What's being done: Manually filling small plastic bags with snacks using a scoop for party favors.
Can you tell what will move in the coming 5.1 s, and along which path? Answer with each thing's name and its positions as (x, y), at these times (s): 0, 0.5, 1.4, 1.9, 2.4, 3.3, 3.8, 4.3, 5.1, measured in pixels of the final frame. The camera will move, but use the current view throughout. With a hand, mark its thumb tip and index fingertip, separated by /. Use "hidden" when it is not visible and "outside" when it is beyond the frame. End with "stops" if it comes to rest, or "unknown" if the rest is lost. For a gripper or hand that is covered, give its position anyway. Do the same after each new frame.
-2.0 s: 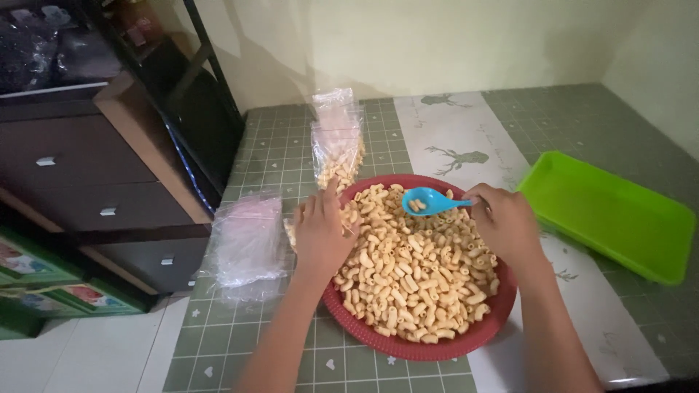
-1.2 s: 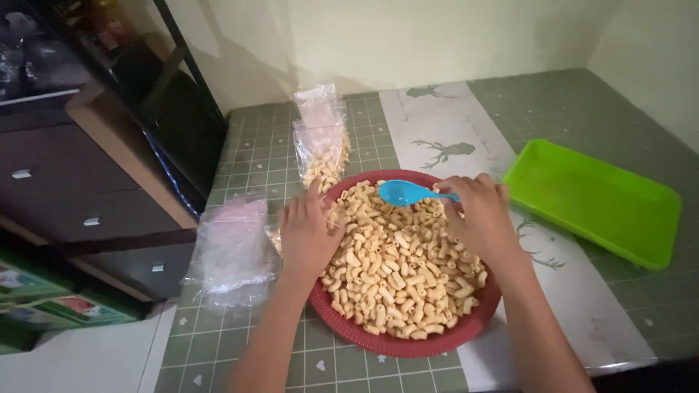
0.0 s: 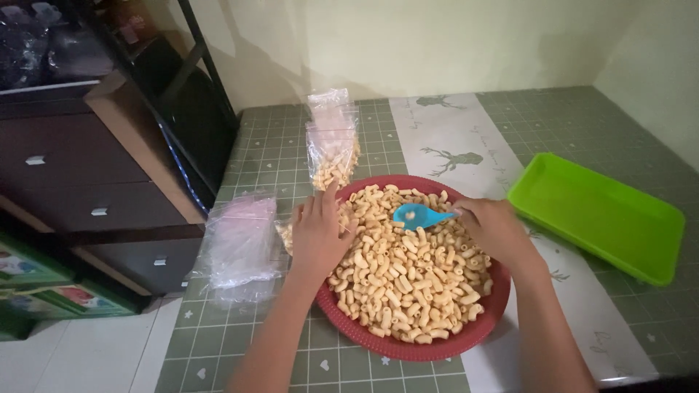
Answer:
blue plastic scoop: (417, 217) (412, 213) (365, 204) (405, 177) (433, 205) (410, 202) (420, 202) stops
small clear plastic bag: (315, 228) (315, 228) (314, 229) (296, 216) (316, 231) (375, 229) (374, 204) (378, 199) (387, 203)
left hand: (353, 223)/(335, 182) (353, 224)/(337, 180) (353, 220)/(326, 177) (286, 196)/(257, 164) (307, 204)/(321, 173) (349, 256)/(376, 200) (386, 243)/(371, 204) (378, 243)/(366, 201) (382, 250)/(372, 205)
right hand: (458, 213)/(449, 211) (451, 209)/(443, 209) (419, 227)/(397, 211) (458, 201)/(439, 186) (471, 208)/(463, 207) (385, 202)/(376, 197) (408, 172)/(389, 184) (405, 165)/(398, 158) (422, 175)/(423, 177)

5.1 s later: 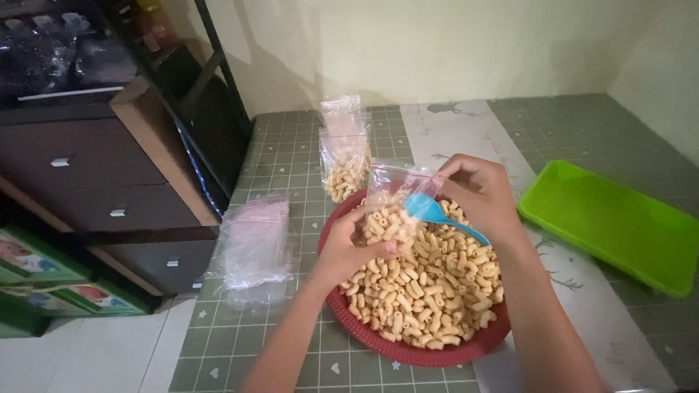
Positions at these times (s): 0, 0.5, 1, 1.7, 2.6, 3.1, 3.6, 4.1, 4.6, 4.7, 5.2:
small clear plastic bag: (396, 210) (401, 213) (408, 223) (421, 230) (429, 252) (393, 208) (389, 185) (402, 144) (394, 139) stops
left hand: (391, 255)/(382, 211) (389, 259)/(380, 213) (398, 266)/(393, 221) (396, 273)/(396, 228) (397, 287)/(405, 245) (390, 256)/(373, 210) (373, 216)/(343, 181) (335, 203)/(319, 186) (330, 201)/(311, 183) (322, 198)/(304, 182) (256, 232)/(259, 215)
right hand: (432, 182)/(433, 184) (436, 191)/(432, 195) (431, 198)/(431, 202) (438, 206)/(440, 210) (430, 209)/(431, 215) (438, 182)/(422, 182) (403, 205)/(408, 191) (415, 155)/(418, 149) (406, 153)/(420, 128) (411, 149)/(423, 125) (489, 172)/(481, 155)

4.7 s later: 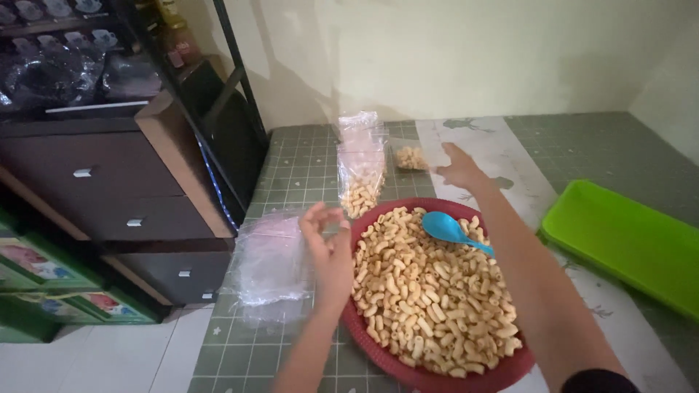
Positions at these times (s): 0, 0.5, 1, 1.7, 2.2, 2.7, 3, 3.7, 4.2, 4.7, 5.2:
blue plastic scoop: (448, 228) (448, 228) (448, 228) (448, 228) (448, 228) (448, 228) (448, 228) (448, 228) (448, 228) (451, 233) (437, 243)
small clear plastic bag: hidden hidden (265, 260) (266, 247) (426, 270) (435, 275) (434, 273) (407, 280) (429, 282) (405, 265) (392, 255)
left hand: (346, 221)/(328, 204) (274, 250)/(277, 233) (256, 230)/(257, 229) (260, 208)/(254, 209) (450, 277)/(430, 258) (436, 267)/(439, 266) (448, 294)/(439, 243) (438, 285)/(445, 247) (455, 291)/(438, 248) (427, 268)/(404, 242) (405, 256)/(385, 231)
right hand: (432, 169)/(445, 145) (519, 197)/(510, 180) (520, 223)/(513, 214) (505, 231)/(496, 224) (436, 277)/(452, 263) (440, 277)/(449, 261) (452, 277)/(447, 272) (440, 279)/(437, 270) (430, 304)/(437, 262) (490, 251)/(497, 252) (495, 248)/(496, 243)

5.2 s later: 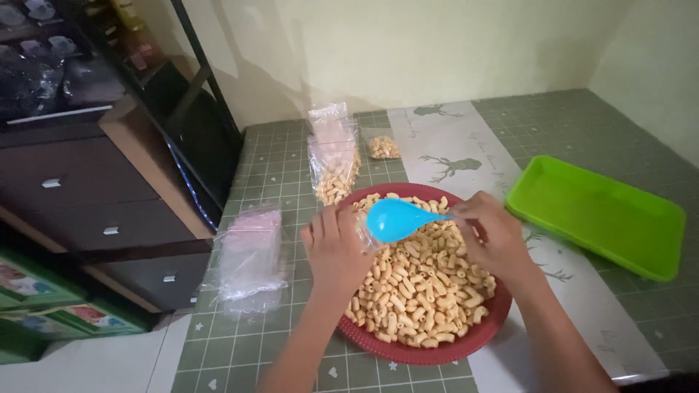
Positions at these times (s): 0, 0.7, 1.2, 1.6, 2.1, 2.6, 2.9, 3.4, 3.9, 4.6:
blue plastic scoop: (401, 219) (339, 244) (354, 244) (384, 230) (444, 199) (436, 211) (434, 204) (381, 224) (438, 202) (428, 212)
small clear plastic bag: (358, 234) (352, 252) (356, 254) (335, 243) (334, 233) (336, 234) (336, 238) (333, 240) (334, 235) (340, 238)
left hand: (371, 234)/(350, 211) (382, 234)/(378, 232) (401, 247)/(385, 223) (376, 244)/(359, 209) (367, 233)/(345, 200) (369, 240)/(351, 205) (372, 238)/(352, 204) (372, 246)/(349, 206) (366, 231)/(341, 206) (375, 236)/(347, 208)
right hand: (453, 219)/(453, 214) (402, 267)/(402, 257) (407, 253)/(407, 252) (423, 233)/(417, 227) (472, 203)/(469, 201) (464, 207)/(463, 208) (465, 203)/(463, 205) (415, 230)/(411, 224) (467, 211)/(465, 207) (456, 218)/(451, 213)

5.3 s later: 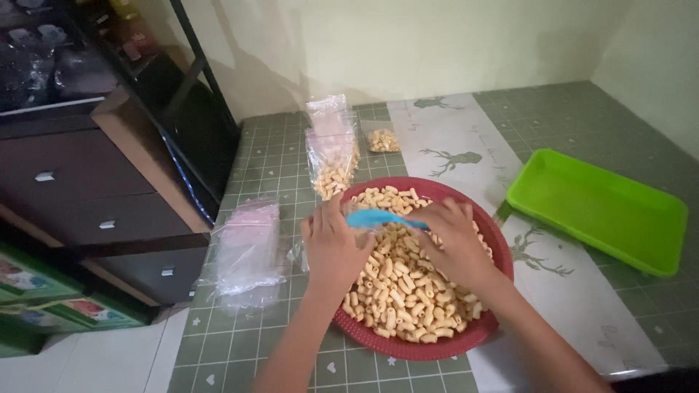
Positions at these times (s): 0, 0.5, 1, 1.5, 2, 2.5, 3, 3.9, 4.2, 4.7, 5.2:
blue plastic scoop: (377, 218) (435, 201) (434, 196) (390, 203) (431, 207) (434, 202) (435, 199) (433, 202) (434, 210) (428, 211) (429, 216)
right hand: (415, 233)/(404, 219) (464, 209)/(461, 209) (467, 201)/(463, 201) (431, 220)/(426, 206) (462, 208)/(456, 208) (463, 204)/(460, 204) (468, 204)/(464, 204) (466, 211)/(459, 208) stops

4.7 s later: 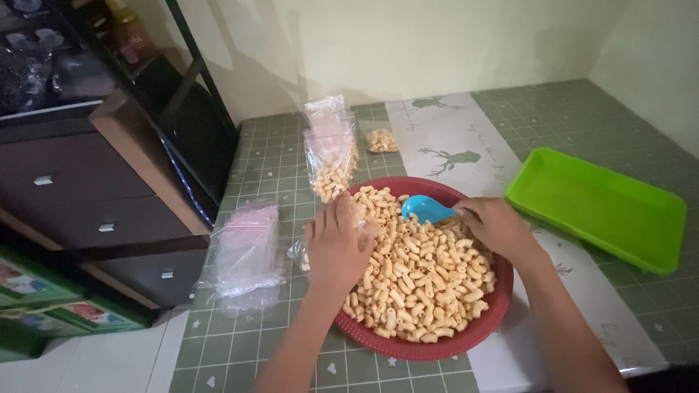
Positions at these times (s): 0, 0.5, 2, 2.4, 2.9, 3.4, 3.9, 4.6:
blue plastic scoop: (427, 210) (428, 215) (431, 213) (438, 198) (385, 207) (444, 193) (436, 200) (426, 195)
right hand: (462, 212)/(452, 211) (463, 211)/(456, 210) (462, 209)/(456, 211) (472, 198)/(469, 201) (430, 217)/(415, 209) (477, 203)/(472, 200) (472, 206)/(468, 202) (462, 202)/(457, 200)

